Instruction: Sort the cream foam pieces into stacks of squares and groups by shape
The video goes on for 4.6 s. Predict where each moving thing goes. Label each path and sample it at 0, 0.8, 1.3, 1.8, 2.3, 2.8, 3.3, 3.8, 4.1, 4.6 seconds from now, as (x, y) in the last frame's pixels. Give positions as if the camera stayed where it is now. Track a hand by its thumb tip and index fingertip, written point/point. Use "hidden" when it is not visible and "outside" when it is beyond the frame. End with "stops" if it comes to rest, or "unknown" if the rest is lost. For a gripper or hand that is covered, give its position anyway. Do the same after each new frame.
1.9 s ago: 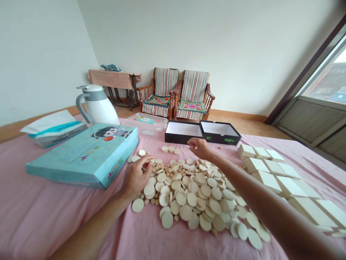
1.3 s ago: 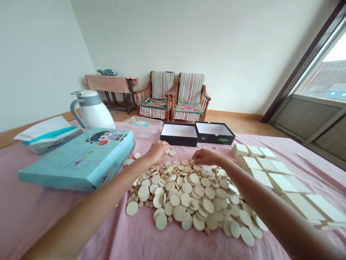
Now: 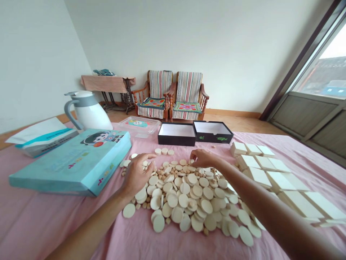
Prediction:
cream foam disc: (191, 161) (171, 151) stops
cream foam disc: hidden hidden hidden (191, 161) (184, 153) (177, 153) (177, 153) (177, 153) hidden hidden
cream foam disc: hidden hidden hidden hidden (183, 162) (183, 162) (183, 161) (179, 150) (177, 149) (173, 151)
left hand: (153, 161)/(157, 157) (144, 161)/(149, 159) stops
right hand: (195, 165)/(191, 161) (172, 153)/(168, 147) (188, 156)/(182, 155) (196, 165)/(190, 162) (187, 154)/(185, 154) (183, 151)/(179, 151) (186, 165)/(183, 161) (180, 153)/(178, 149) (177, 152)/(174, 148) (173, 153)/(170, 150)

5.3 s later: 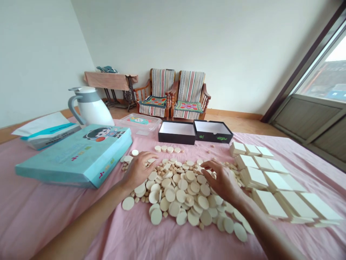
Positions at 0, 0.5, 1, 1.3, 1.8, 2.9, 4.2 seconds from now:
left hand: (157, 161)/(160, 159) (165, 164)/(172, 164) (184, 151)/(186, 154) (191, 150)/(193, 152) (195, 168)/(198, 167) (188, 166)/(191, 164) (179, 176)/(185, 174)
right hand: (204, 169)/(201, 168) (207, 176)/(205, 181) (212, 169)/(211, 173) (218, 164)/(216, 168) (220, 164)/(218, 168) (217, 178)/(216, 179) (216, 150)/(213, 148)

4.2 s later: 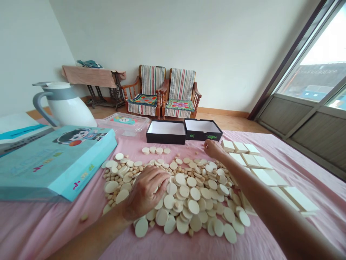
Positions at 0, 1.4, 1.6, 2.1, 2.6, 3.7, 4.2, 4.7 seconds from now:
right hand: (206, 149)/(204, 148) (199, 149)/(194, 147) (194, 150)/(188, 147) (183, 156)/(178, 157) (211, 146)/(206, 147) (226, 161)/(222, 161) (219, 150)/(215, 149) (226, 165)/(221, 165)

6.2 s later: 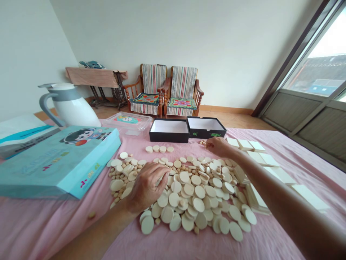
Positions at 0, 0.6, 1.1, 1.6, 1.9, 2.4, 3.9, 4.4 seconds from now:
cream foam disc: (183, 160) (183, 160) (183, 160) (183, 160) (183, 160) (183, 160) (182, 158) (178, 150)
right hand: (210, 148)/(208, 151) (212, 157)/(209, 157) (213, 161)/(213, 162) (215, 163)/(211, 164) (214, 164)/(212, 164) (211, 161)/(210, 159) (187, 159)/(179, 155) (181, 153)/(177, 150)

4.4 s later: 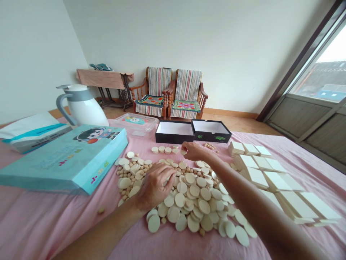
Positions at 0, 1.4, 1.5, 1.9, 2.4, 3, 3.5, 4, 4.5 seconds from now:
cream foam disc: (184, 152) (176, 149) stops
left hand: (174, 174)/(178, 174) (160, 161)/(163, 161) (160, 161)/(163, 161) (161, 161)/(163, 161) (161, 161)/(164, 160) (176, 144)/(173, 146) (178, 145)/(176, 145) (169, 145)/(170, 141) (167, 150)/(170, 141)
right hand: (186, 155)/(183, 151) (176, 152)/(177, 148) (177, 151)/(177, 147) (182, 152)/(177, 147) (193, 156)/(188, 152) (208, 172)/(202, 170) (207, 175)/(201, 175) stops

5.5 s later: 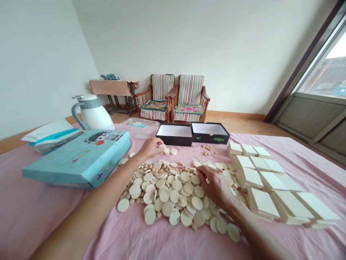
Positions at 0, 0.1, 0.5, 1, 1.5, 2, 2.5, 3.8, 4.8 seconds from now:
left hand: (164, 149)/(165, 148) (161, 147)/(162, 146) (160, 151)/(162, 149) (174, 154)/(177, 150) (174, 153)/(177, 151) (176, 164)/(173, 162) (162, 150)/(164, 145) (168, 154)/(169, 147) (161, 149)/(162, 145)
right hand: (201, 173)/(197, 175) (200, 173)/(197, 175) (200, 173)/(197, 174) (201, 173)/(197, 174) (200, 173)/(197, 174) (200, 173)/(196, 174) (202, 171)/(198, 168) (201, 172)/(196, 171) (206, 169)/(202, 167)

